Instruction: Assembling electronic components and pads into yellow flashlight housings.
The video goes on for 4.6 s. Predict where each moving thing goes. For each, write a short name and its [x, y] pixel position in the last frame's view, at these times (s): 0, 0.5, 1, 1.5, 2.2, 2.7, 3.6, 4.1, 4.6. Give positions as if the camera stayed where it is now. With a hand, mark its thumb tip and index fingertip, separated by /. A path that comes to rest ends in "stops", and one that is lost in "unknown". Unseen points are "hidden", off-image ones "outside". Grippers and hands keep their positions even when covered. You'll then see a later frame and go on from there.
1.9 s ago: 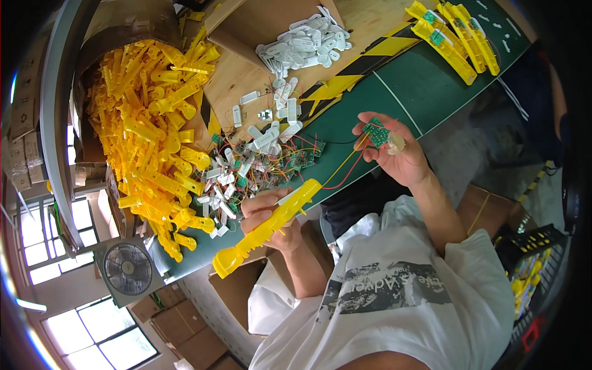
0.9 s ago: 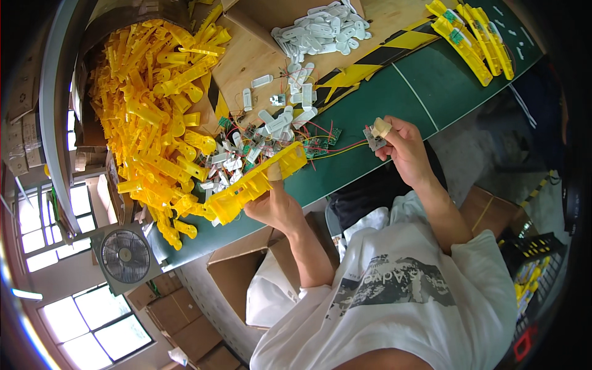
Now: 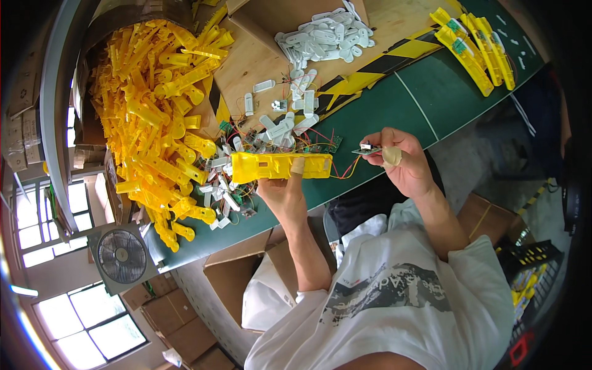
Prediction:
yellow flashlight housing: [280, 166] [311, 162] [330, 168] [333, 167] [343, 166] [345, 167] [349, 165] [349, 157] [360, 159]
green circuit board with wires: [367, 150] [360, 151] [337, 153] [340, 157] [348, 153] [347, 153] [349, 151] [346, 144] [357, 148]
left hand: [299, 159]/[283, 154] [331, 167]/[318, 154] [325, 177]/[321, 139] [316, 162]/[329, 143] [326, 160]/[337, 141] [329, 160]/[340, 142] [339, 158]/[344, 145] [334, 151]/[342, 141] [346, 156]/[348, 137]
right hand: [389, 148]/[384, 150] [370, 155]/[363, 145] [350, 157]/[346, 149] [353, 157]/[347, 151] [361, 152]/[357, 148] [360, 153]/[357, 148] [359, 157]/[360, 151] [362, 150]/[349, 141] [371, 155]/[361, 143]

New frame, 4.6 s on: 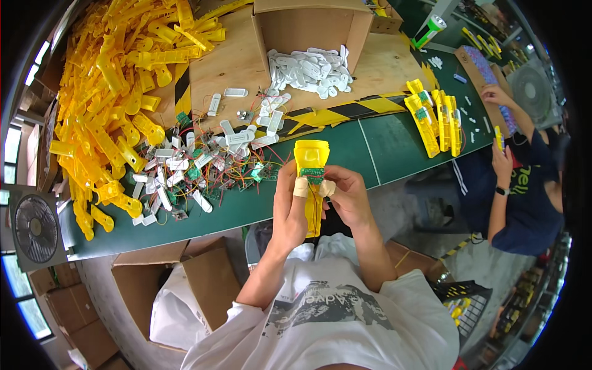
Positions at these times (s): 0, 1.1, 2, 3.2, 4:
yellow flashlight housing: [313, 185] [301, 187] [323, 204] [309, 205] [313, 197]
green circuit board with wires: [313, 174] [301, 174] [324, 201] [310, 198] [315, 192]
left hand: [303, 178]/[306, 163] [288, 176]/[294, 164] [310, 201]/[320, 180] [298, 201]/[304, 178] [306, 200]/[305, 177]
right hand: [324, 183]/[315, 171] [328, 179]/[314, 170] [356, 183]/[347, 188] [343, 195]/[343, 173] [331, 198]/[336, 181]

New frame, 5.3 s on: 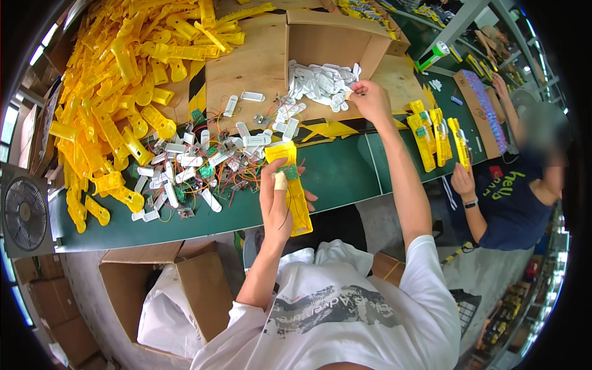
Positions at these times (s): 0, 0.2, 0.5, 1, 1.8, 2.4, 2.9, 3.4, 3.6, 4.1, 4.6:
yellow flashlight housing: [291, 188] [290, 189] [302, 196] [311, 194] [315, 188] [327, 191] [333, 187] [436, 137] [454, 142] stops
green circuit board with wires: [290, 173] [287, 172] [297, 178] [305, 182] [319, 186] [326, 183] [334, 180] [438, 126] [454, 134] stops
small white plastic pad: [351, 92] [329, 144] [320, 182] [328, 182] [324, 185] [333, 179] [339, 179] hidden hidden hidden hidden
yellow flashlight housing: hidden hidden hidden hidden hidden hidden hidden hidden hidden [175, 55] [159, 57]
left hand: [282, 177]/[285, 159] [287, 178]/[286, 160] [309, 183]/[298, 169] [305, 185]/[302, 172] [314, 189]/[315, 180] [319, 183]/[321, 176] [331, 180]/[331, 173] [340, 201]/[323, 163] [287, 190]/[286, 169] [185, 54]/[169, 53] [168, 63]/[154, 56]
right hand: [351, 95]/[354, 91] [332, 148]/[326, 129] [325, 183]/[319, 169] [330, 183]/[323, 167] [327, 199]/[324, 179] [337, 201]/[338, 177] [345, 201]/[344, 175] [440, 132]/[440, 121] [459, 133]/[459, 129] [413, 164]/[412, 155] [325, 177]/[322, 166]

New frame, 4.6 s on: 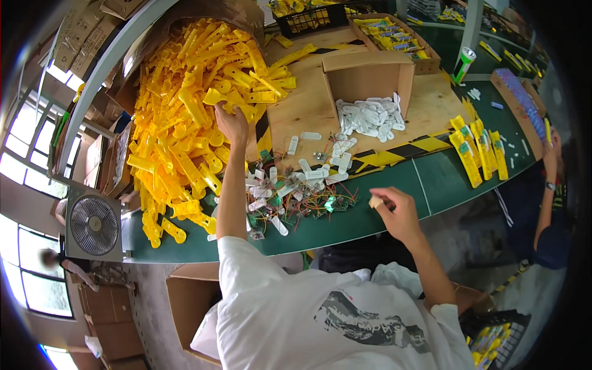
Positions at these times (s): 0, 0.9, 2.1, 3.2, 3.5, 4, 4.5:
yellow flashlight housing: [228, 102] [293, 207] [302, 130] [355, 187] [367, 192] [331, 184] [328, 201]
green circuit board with wires and white strip: hidden [386, 133] [400, 185] [408, 170] stops
left hand: [237, 107]/[224, 101] [292, 211]/[291, 200] [308, 143]/[312, 136] [358, 200]/[363, 185] [370, 207]/[376, 190] [346, 195]/[345, 180] [345, 200]/[346, 184]
right hand: [378, 202]/[375, 193] [398, 136]/[385, 132] [393, 185]/[398, 182] [454, 310]/[452, 300] [385, 222]/[384, 209] [391, 214]/[389, 214] [376, 218]/[379, 223]

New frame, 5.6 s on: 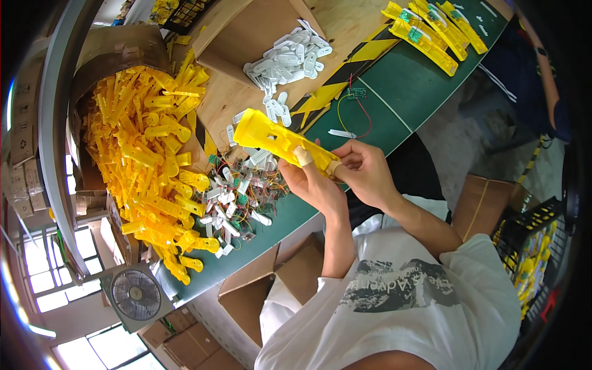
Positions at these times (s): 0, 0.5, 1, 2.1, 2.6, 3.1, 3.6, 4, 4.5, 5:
yellow flashlight housing: [287, 143] [296, 151] [240, 153] [221, 159] [228, 150] [247, 138] [251, 135] [297, 145] [323, 168] [326, 169]
green circuit board with wires: hidden hidden [342, 198] [328, 189] [341, 172] [348, 174] [363, 184] [361, 173] [341, 164] [341, 166]
left hand: [298, 152]/[291, 144] [317, 153]/[299, 151] [256, 155]/[244, 157] [233, 160]/[220, 161] [242, 149]/[235, 154] [264, 139]/[249, 139] [264, 139]/[246, 136] [315, 159]/[281, 136] [326, 169]/[332, 169] [324, 169]/[333, 166]
right hand: [334, 166]/[333, 159] [337, 157]/[337, 151] [351, 191]/[340, 162] [334, 201]/[321, 185] [343, 186]/[338, 166] [348, 188]/[348, 169] [358, 204]/[350, 195] [359, 157]/[360, 189] [355, 152]/[357, 162] [356, 174]/[355, 164]

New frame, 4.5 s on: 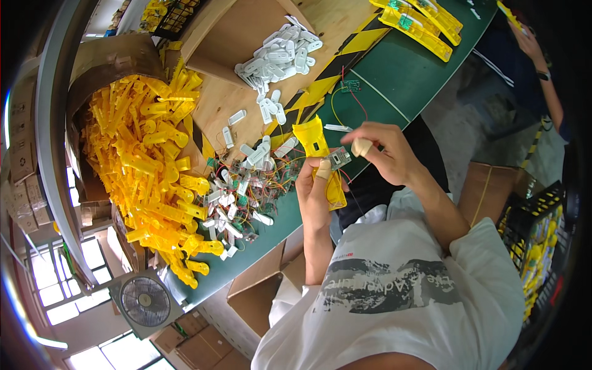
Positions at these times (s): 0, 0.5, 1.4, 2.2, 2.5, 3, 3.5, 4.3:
yellow flashlight housing: [322, 163] [324, 164] [322, 160] [321, 161] [318, 158] [328, 168] [332, 177] [321, 179]
green circuit board with wires: [339, 158] [339, 159] [348, 139] [341, 150] [349, 148] [326, 156] [330, 163] [313, 167]
left hand: [325, 164]/[331, 163] [323, 164]/[332, 160] [343, 171]/[338, 161] [333, 163]/[340, 160] [306, 169]/[285, 140] [313, 173]/[311, 144] [318, 183]/[318, 155] [305, 179]/[295, 160]
right hand: [353, 145]/[356, 155] [355, 168]/[353, 157] [363, 136]/[355, 137] [356, 154]/[354, 146] [358, 151]/[353, 148] [339, 154]/[334, 148] [345, 159]/[339, 152] [327, 61]/[324, 55]

